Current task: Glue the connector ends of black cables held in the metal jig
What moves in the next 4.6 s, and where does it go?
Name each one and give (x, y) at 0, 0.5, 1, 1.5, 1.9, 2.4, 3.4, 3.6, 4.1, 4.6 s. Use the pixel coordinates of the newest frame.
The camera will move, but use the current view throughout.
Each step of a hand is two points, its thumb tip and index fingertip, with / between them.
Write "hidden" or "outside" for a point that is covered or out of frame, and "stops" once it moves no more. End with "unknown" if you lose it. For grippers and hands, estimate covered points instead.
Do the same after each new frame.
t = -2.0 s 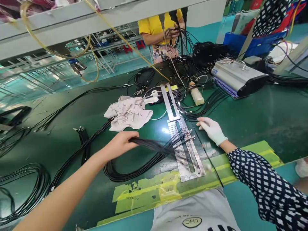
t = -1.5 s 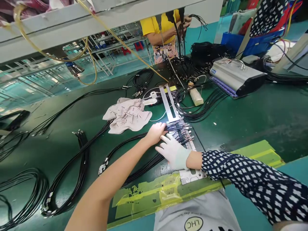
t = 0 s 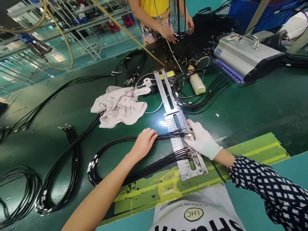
bundle of black cables with metal connectors: (130, 153) (130, 152) (135, 142) (137, 138) (137, 141) stops
left hand: (157, 134)/(157, 136) (157, 135)/(156, 135) (163, 124)/(169, 121) (163, 122)/(168, 120) (161, 123)/(167, 121) (162, 130)/(166, 125) (164, 126)/(169, 122) (162, 125)/(167, 121) (162, 125)/(168, 122) (160, 127)/(168, 123)
right hand: (188, 137)/(188, 121) (189, 137)/(187, 117) (185, 115)/(183, 109) stops

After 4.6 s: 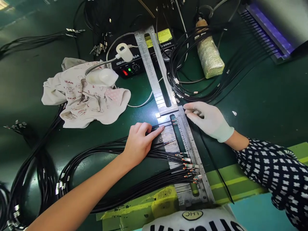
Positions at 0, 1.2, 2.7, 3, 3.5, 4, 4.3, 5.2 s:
bundle of black cables with metal connectors: (116, 164) (111, 171) (111, 175) (112, 175) (111, 175) (111, 174) (111, 175) (106, 181)
left hand: (152, 133)/(163, 127) (153, 143)/(154, 143) (170, 149)/(173, 150) (170, 153)/(173, 149) (171, 150)/(173, 151) (173, 152)/(171, 154) (173, 155)/(172, 153) (170, 153)/(172, 149)
right hand: (189, 114)/(184, 108) (190, 122)/(185, 117) (172, 149)/(174, 145) stops

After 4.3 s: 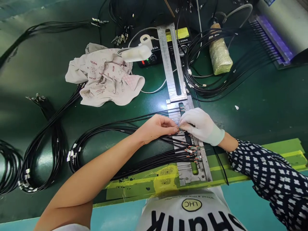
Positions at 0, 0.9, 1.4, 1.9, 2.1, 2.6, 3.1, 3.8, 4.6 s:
bundle of black cables with metal connectors: (126, 140) (122, 144) (119, 140) (116, 146) (117, 147) (119, 144) (125, 137) (125, 140) (128, 133)
left hand: (181, 132)/(178, 132) (177, 131)/(179, 129) (183, 129)/(176, 136) (177, 127)/(179, 130) (171, 127)/(174, 128) (171, 123)/(172, 123) (171, 123)/(175, 120) (165, 120)/(170, 118) (170, 115)/(178, 112)
right hand: (179, 127)/(182, 127) (180, 126)/(181, 127) (178, 131)/(182, 130) (181, 125)/(182, 125) (182, 124)/(183, 123) (197, 151)/(192, 147) (184, 118)/(185, 117) (187, 109)/(187, 106) (192, 104)/(189, 102)

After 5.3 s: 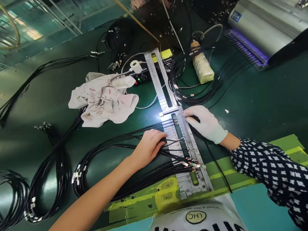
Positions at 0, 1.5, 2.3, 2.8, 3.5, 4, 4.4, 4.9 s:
bundle of black cables with metal connectors: (125, 157) (125, 162) (127, 157) (127, 159) (126, 160) (129, 154) stops
left hand: (164, 142)/(168, 136) (170, 131)/(177, 128) (164, 136)/(170, 134) (162, 141)/(169, 134) (163, 144)/(163, 144) (161, 142)/(170, 135) (163, 142)/(172, 134) (166, 142)/(173, 136)
right hand: (187, 118)/(184, 116) (191, 121)/(187, 120) (190, 120)/(186, 120) (190, 119)/(187, 120) (191, 122)/(188, 124) unknown

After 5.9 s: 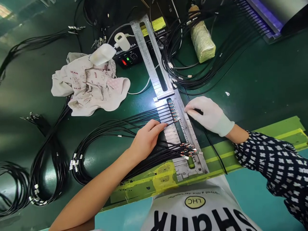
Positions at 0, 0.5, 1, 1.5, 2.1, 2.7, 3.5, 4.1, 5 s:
left hand: (160, 131)/(168, 126) (159, 127)/(168, 122) (156, 133)/(166, 125) (167, 150)/(170, 147) (161, 136)/(165, 133) (156, 134)/(167, 128) (168, 146)/(172, 139) (159, 139)/(166, 133) (158, 141)/(167, 132)

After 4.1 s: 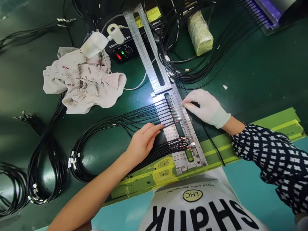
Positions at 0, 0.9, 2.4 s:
right hand: (186, 104)/(183, 105) (184, 104)/(182, 105) (181, 104)/(178, 102)

